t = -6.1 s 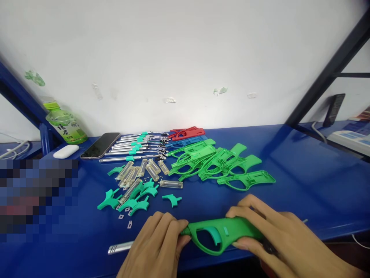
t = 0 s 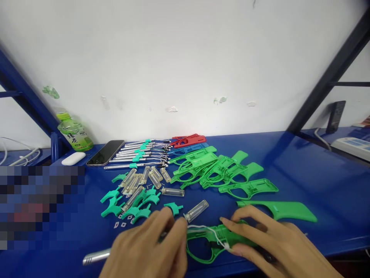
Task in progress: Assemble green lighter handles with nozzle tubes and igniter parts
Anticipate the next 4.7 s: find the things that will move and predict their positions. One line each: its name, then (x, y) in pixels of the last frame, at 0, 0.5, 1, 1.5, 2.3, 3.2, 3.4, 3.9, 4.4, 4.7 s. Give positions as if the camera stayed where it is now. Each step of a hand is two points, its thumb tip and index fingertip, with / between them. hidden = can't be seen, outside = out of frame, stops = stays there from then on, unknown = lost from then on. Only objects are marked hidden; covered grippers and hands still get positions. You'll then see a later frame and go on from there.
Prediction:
metal nozzle tube with teal collar and wires: hidden (124, 158) (126, 160) (127, 161) (127, 164) (118, 166) stops

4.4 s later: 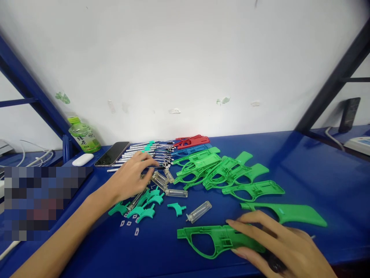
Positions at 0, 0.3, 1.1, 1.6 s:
green handle cover shell: (284, 213) (284, 213) (284, 213) (290, 202)
green handle base shell: (224, 237) (224, 237) (224, 237) (278, 228)
left hand: (157, 171)/(157, 167) (158, 170)/(165, 167) stops
right hand: (242, 247)/(228, 226) (243, 247)/(229, 226) (241, 245)/(228, 224) (294, 241)/(276, 218)

